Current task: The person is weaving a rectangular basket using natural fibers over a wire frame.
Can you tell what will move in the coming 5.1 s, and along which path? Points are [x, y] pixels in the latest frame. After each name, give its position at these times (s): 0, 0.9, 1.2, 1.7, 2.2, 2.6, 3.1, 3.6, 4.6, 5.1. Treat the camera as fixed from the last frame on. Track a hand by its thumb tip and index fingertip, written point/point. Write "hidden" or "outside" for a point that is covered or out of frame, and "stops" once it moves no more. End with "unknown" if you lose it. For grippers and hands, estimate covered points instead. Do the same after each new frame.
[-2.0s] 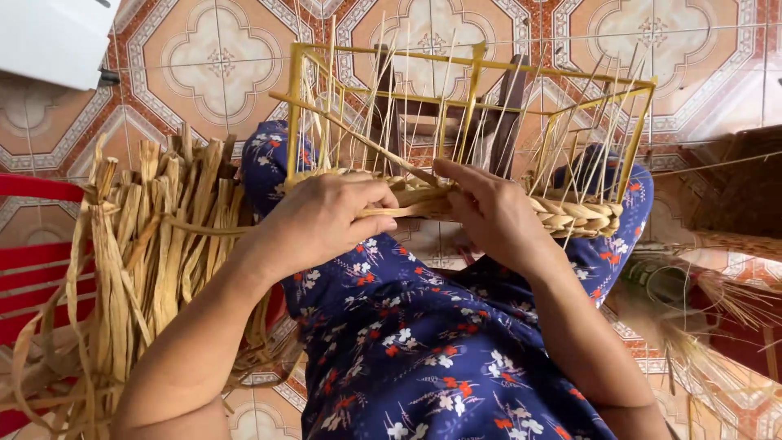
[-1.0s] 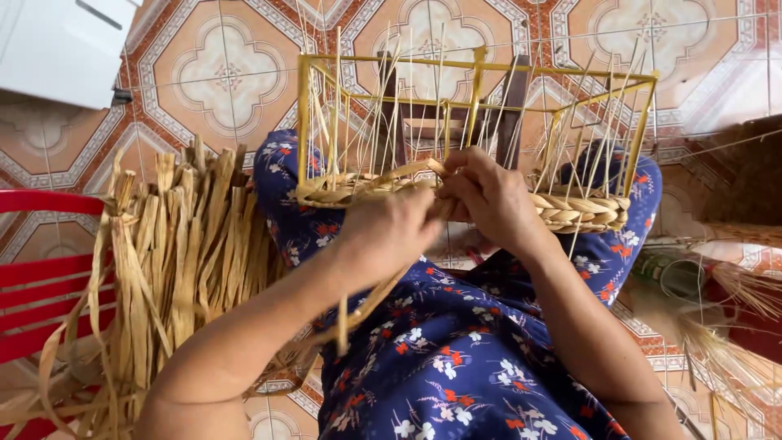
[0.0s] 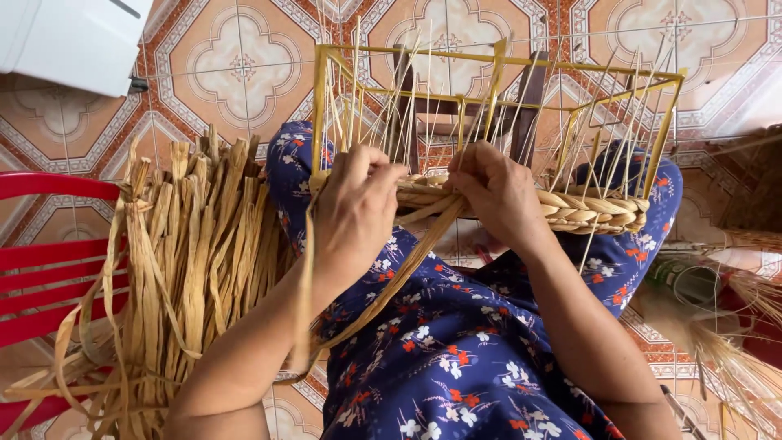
wire-frame woven basket: [486, 144] [500, 139] [496, 144] [497, 146] [495, 144] [498, 142] [491, 143] [499, 142] [491, 141] [527, 155]
left hand: [403, 191]/[404, 175] [451, 194]/[440, 175] [426, 170]/[422, 173] [395, 128]/[434, 108] [408, 203]/[386, 183] [391, 212]/[391, 189] [401, 191]/[382, 205] [414, 182]/[431, 188] [290, 178]/[291, 164] [347, 222]/[345, 199]
right hand: [457, 177]/[460, 169] [444, 182]/[453, 174] [448, 177]/[451, 164] [441, 179]/[434, 170] [435, 173]/[438, 162] [414, 209]/[409, 177] [416, 178]/[420, 168] [427, 177]/[424, 170] [707, 179]/[701, 164] [702, 210]/[700, 189]

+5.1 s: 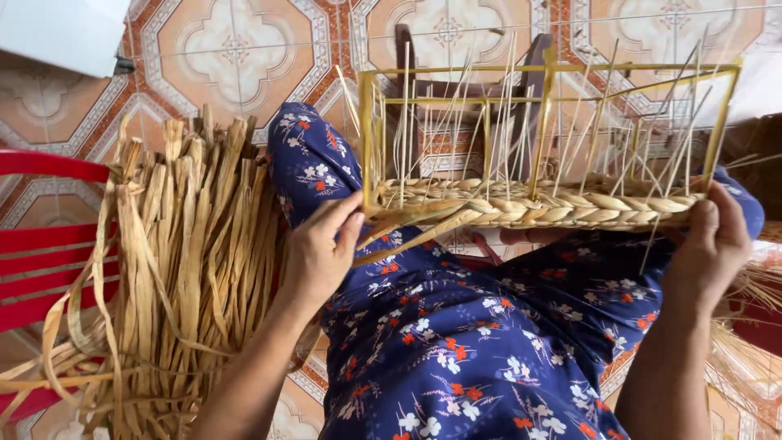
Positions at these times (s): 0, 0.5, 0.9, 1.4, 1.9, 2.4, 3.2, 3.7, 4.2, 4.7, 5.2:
wire-frame woven basket: [540, 147] [536, 147] [539, 144] [538, 144] [531, 142] [536, 141] [534, 146] [545, 143] [536, 142] [524, 150] [524, 141]
left hand: [360, 210]/[358, 186] [438, 214]/[442, 206] [389, 204]/[383, 207] [430, 169]/[431, 182] [434, 155]/[433, 160] [426, 190]/[395, 135] [380, 206]/[371, 188] [421, 158]/[426, 162] [398, 204]/[391, 176] [266, 173]/[261, 177] [212, 145]/[209, 145]
right hand: [710, 206]/[708, 185] [702, 204]/[710, 182] [440, 215]/[439, 182] [456, 184]/[450, 167] [461, 178]/[457, 172] [439, 186]/[435, 180] [417, 202]/[417, 190] [438, 189]/[441, 180] [419, 193]/[414, 183] [434, 186]/[430, 164] [448, 184]/[438, 174]

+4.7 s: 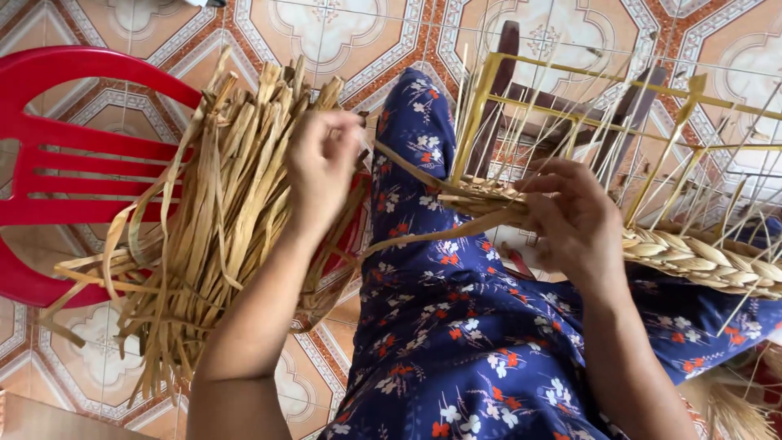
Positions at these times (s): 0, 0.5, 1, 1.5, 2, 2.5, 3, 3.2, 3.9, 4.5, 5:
wire-frame woven basket: [635, 183] [637, 173] [649, 167] [664, 174] [660, 173] [663, 170] [659, 176] [656, 174] [659, 175] stops
dried fiber strand: hidden [258, 144] [310, 179] [378, 225] [373, 220] [366, 203] [438, 102] [440, 96] [449, 196] [344, 162] [406, 98]
left hand: [361, 136]/[355, 139] [306, 94]/[302, 94] [370, 100]/[374, 86] [512, 208]/[519, 198] [512, 208]/[503, 201] [466, 209]/[484, 187] [487, 196]/[472, 197] [489, 191]/[483, 201] [454, 176]/[451, 164] [453, 183]/[446, 178] [474, 182]/[474, 181]
right hand: [533, 195]/[535, 172] [546, 197]/[538, 184] [523, 191]/[527, 173] [532, 219]/[542, 214] [524, 221]/[531, 215] [557, 182]/[558, 178] [508, 195]/[514, 186] [513, 197]/[517, 185] [498, 192]/[503, 186] [471, 209]/[471, 183] [495, 191]/[501, 177]

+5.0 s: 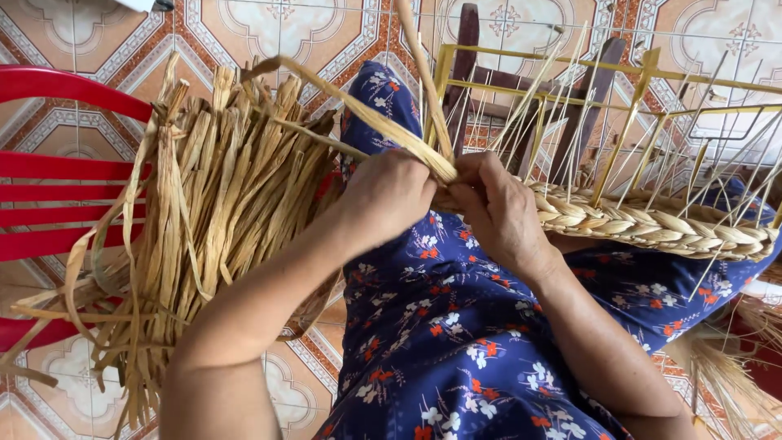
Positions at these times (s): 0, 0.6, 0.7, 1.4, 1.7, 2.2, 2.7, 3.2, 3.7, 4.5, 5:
wire-frame woven basket: [613, 153] [614, 157] [616, 156] [610, 154] [612, 147] [606, 162] [604, 159] [603, 162] [605, 160] [600, 158] [660, 246]
dried fiber strand: [354, 104] [368, 89] [358, 118] [369, 191] [305, 191] [378, 20] [447, 68] [346, 183] [399, 196] [544, 299] [603, 415]
left hand: [436, 180]/[436, 179] [403, 134]/[420, 160] [358, 123]/[402, 157] [395, 199]/[379, 156] [384, 205]/[390, 196] [409, 163]/[406, 157] [402, 142]/[421, 151] [327, 155]/[356, 172] [407, 185]/[407, 179] [378, 142]/[390, 70] [491, 284]/[461, 204]
right hand: [456, 187]/[459, 172] [458, 172]/[462, 166] [445, 173]/[449, 169] [443, 173]/[448, 160] [427, 203]/[428, 169] [437, 175]/[453, 138] [429, 167]/[427, 163] [436, 167]/[425, 148] [431, 177]/[423, 153] [774, 295]/outside [740, 347]/outside

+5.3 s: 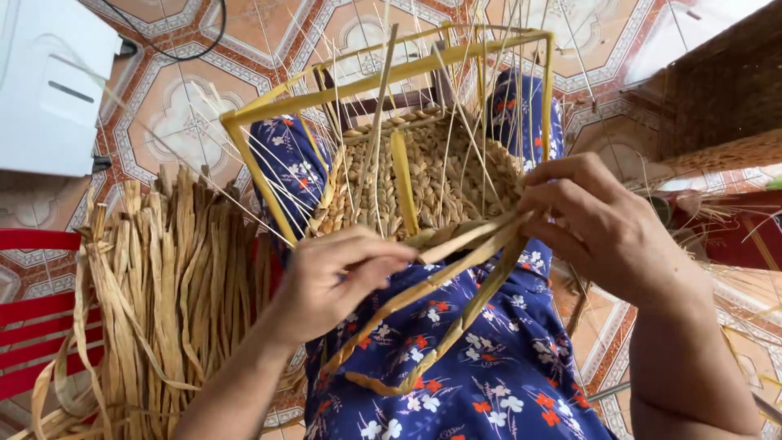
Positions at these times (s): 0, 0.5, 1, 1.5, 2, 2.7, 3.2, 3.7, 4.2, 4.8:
wire-frame woven basket: [409, 153] [407, 167] [407, 167] [405, 168] [407, 163] [409, 163] [405, 161] [407, 159] [410, 156] [405, 167]
dried fiber strand: [462, 324] [477, 340] [472, 332] [470, 327] [496, 274] [438, 253] [451, 181] [380, 247] [383, 229] hidden
left hand: [396, 265]/[406, 258] [538, 244]/[525, 220] [461, 267]/[479, 222] [463, 294]/[468, 269] [475, 267]/[479, 217] [469, 214]/[481, 199] [482, 259]/[472, 187] [450, 263]/[463, 222] [474, 319]/[445, 276] [424, 243]/[463, 224]
right hand: [521, 232]/[525, 208] [546, 212]/[553, 201] [518, 214]/[525, 200] [514, 235]/[506, 214] [528, 202]/[543, 174] [503, 218]/[499, 199] [488, 225]/[480, 206] [511, 201]/[519, 179] [477, 222]/[475, 205] [481, 217]/[474, 204]

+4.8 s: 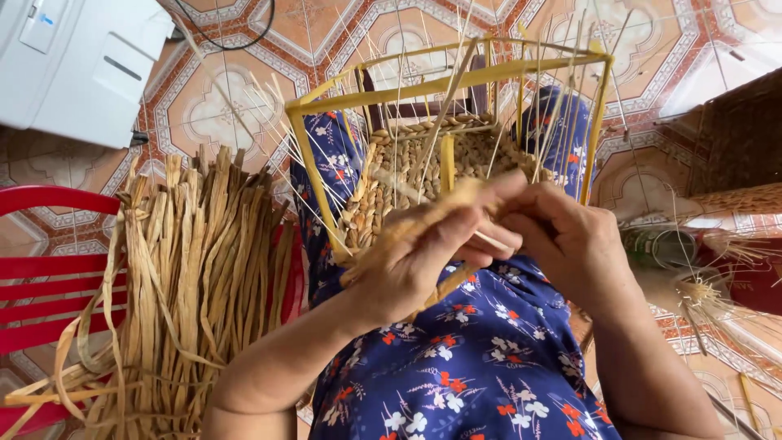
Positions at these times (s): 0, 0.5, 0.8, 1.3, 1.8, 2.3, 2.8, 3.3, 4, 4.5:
left hand: [472, 229]/[508, 217] [453, 315]/[445, 223] [476, 258]/[471, 223] [391, 199]/[422, 235] [462, 208]/[479, 218] [408, 251]/[397, 217] [421, 243]/[432, 246] [429, 238]/[439, 220] [435, 207]/[441, 201] [425, 215]/[427, 205]
right hand: [519, 216]/[514, 202] [503, 224]/[496, 212] [505, 221]/[512, 215] [478, 239]/[480, 218] [497, 222]/[496, 206] [480, 219]/[490, 214] [455, 245]/[453, 223] [474, 201]/[490, 184] [463, 216]/[468, 202] [541, 195]/[565, 166]

